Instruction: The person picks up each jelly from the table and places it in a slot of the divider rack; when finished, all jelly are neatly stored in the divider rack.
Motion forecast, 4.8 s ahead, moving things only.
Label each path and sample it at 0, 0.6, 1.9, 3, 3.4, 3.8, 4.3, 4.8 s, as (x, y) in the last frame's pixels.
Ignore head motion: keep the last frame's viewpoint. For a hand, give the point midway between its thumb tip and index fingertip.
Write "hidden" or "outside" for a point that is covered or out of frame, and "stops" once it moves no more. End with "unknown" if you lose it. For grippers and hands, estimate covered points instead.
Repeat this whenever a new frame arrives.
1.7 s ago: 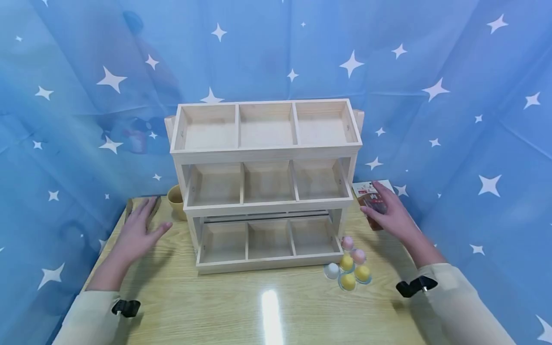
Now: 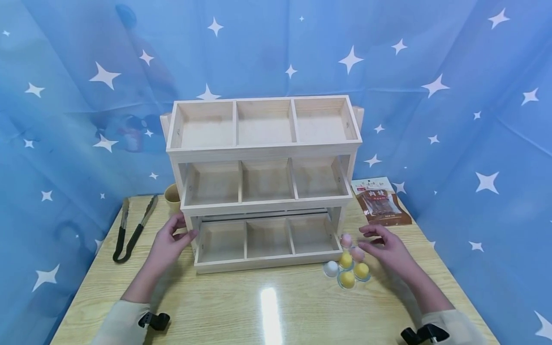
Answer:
pink jelly cup: (358, 254) (358, 253) (359, 245) (302, 239) (275, 241) (250, 243) (225, 245) (212, 247)
right hand: (367, 237) (364, 251) (364, 243) (308, 238) (279, 241) (254, 244) (229, 245) (216, 246)

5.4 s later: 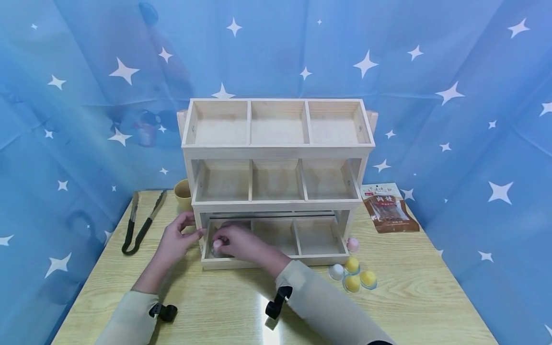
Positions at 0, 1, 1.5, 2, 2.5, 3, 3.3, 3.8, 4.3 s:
yellow jelly cup: (352, 284) (352, 284) (352, 284) (352, 284) (352, 284) (354, 282) (354, 282) (352, 271) (325, 256)
right hand: (221, 248) (245, 245) (284, 258) (331, 268) (355, 278) (355, 285) (356, 284) (356, 272) (328, 258)

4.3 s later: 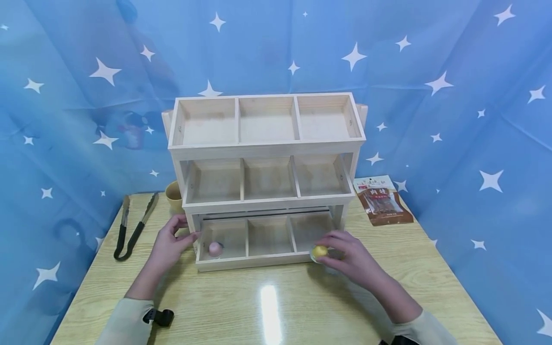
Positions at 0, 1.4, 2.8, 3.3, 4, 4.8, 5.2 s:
yellow jelly cup: (319, 253) (242, 241) (230, 247) stops
right hand: (323, 254) (245, 243) (232, 245) (237, 242) (286, 250) (337, 263) (337, 268)

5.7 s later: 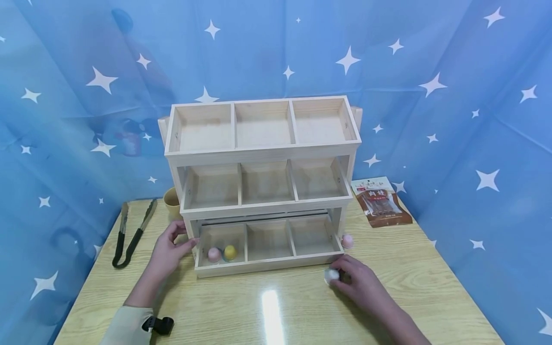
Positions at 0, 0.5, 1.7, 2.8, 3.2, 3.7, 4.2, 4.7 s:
white jelly cup: (332, 276) (329, 278) (276, 243) (257, 244) stops
right hand: (335, 277) (332, 280) (280, 244) (261, 246) (261, 248) (267, 243) (303, 248) (343, 254)

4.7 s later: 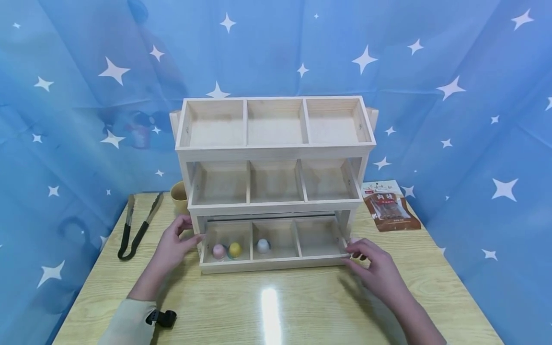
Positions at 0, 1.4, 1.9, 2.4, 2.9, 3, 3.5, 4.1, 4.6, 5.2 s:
yellow jelly cup: hidden (374, 273) (376, 255) (359, 249) (332, 246) (328, 245) (301, 240) (284, 240) (280, 244) (280, 246)
right hand: (350, 258) (378, 274) (381, 255) (363, 249) (339, 246) (334, 245) (307, 240) (290, 240) (286, 243) (286, 242)

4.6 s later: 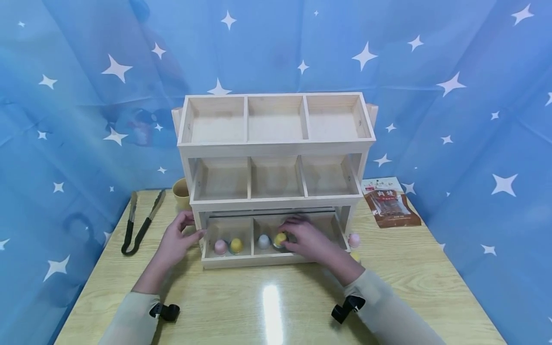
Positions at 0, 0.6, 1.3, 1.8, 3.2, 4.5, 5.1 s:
yellow jelly cup: (355, 256) (355, 256) (355, 256) (355, 256) (356, 261) (335, 238) (313, 238)
right hand: (286, 239) (287, 238) (309, 242) (344, 249) (360, 263) (341, 241) (318, 240)

